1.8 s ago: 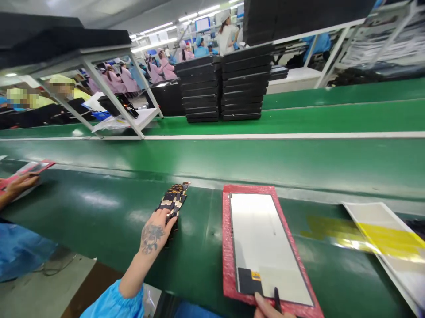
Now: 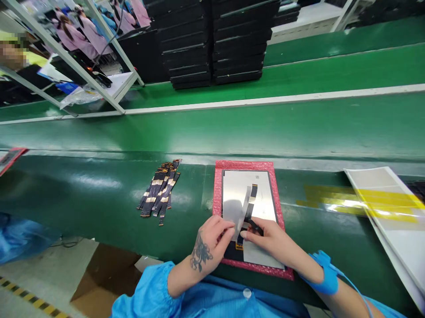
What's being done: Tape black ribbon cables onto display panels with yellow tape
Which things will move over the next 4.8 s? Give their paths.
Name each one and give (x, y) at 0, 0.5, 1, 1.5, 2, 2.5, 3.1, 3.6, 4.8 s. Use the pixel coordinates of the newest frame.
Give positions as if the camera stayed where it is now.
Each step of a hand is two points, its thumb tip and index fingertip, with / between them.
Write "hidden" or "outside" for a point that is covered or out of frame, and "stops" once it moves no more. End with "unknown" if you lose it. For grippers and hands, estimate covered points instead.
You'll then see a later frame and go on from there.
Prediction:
black ribbon cable: (249, 210) (249, 214) (245, 214) stops
black tweezers: (255, 227) (251, 231) (249, 231) (249, 231) (248, 231) (248, 232) (249, 230) (365, 204) (351, 205)
left hand: (232, 231)/(237, 230) (234, 255)/(240, 248) (233, 257)/(240, 251) (233, 258)/(239, 252) (233, 257)/(240, 251) (233, 260)/(240, 251) (231, 259)/(240, 247) (230, 257)/(243, 247) (298, 230)/(303, 208)
right hand: (240, 232)/(246, 237) (244, 230)/(245, 238) (241, 231)/(244, 239) (241, 232)/(245, 239) (241, 232)/(245, 239) (242, 234)/(242, 240) (242, 232)/(245, 234) (358, 192)/(329, 201) (338, 199)/(334, 202)

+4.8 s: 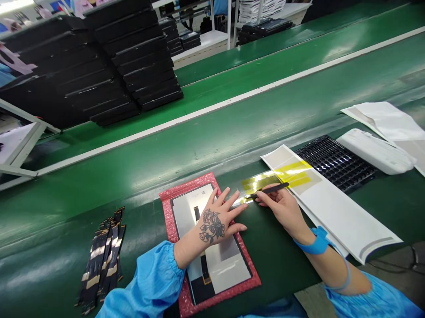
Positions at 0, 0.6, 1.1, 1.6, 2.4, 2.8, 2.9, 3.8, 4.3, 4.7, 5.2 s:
black tweezers: (268, 191) (274, 240) (228, 273) (228, 270) (232, 270) (232, 270) (232, 270) (237, 270) (241, 275) (242, 277) (256, 268)
small piece of yellow tape: (246, 199) (245, 248) (200, 287) (201, 283) (203, 281) (204, 281) (204, 281) (206, 281) hidden hidden hidden
left hand: (247, 230)/(246, 206) (202, 245)/(199, 250) (180, 292)/(181, 302) (194, 297)/(196, 277) (194, 297)/(199, 281) (197, 299)/(203, 281) (199, 300)/(205, 281) (199, 305)/(203, 279) (223, 315)/(212, 275) (221, 310)/(213, 275) (221, 308)/(208, 270)
right hand: (257, 192)/(261, 191) (259, 242)/(270, 230) (215, 276)/(229, 264) (215, 275)/(228, 264) (217, 274)/(228, 263) (217, 275)/(228, 264) (217, 276)/(228, 264) (223, 271)/(232, 264) (229, 275)/(234, 270) (229, 276)/(234, 272) (243, 268)/(249, 262)

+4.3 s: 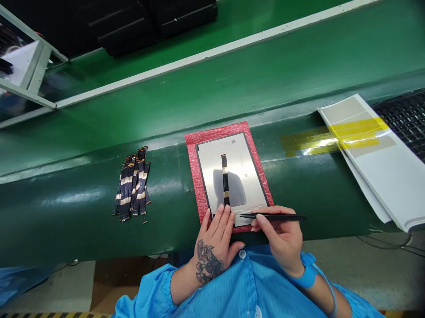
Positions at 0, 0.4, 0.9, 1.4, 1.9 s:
black tweezers: (274, 216) (274, 218) (289, 214) (307, 208) (277, 204)
left hand: (243, 242)/(235, 214) (241, 239)/(235, 214) (240, 237)/(232, 210) (244, 243)/(235, 212) (194, 218)/(196, 198)
right hand: (259, 215)/(265, 212) (259, 215)/(264, 213) (275, 211)/(281, 208) (293, 203)/(300, 202) (267, 202)/(267, 200)

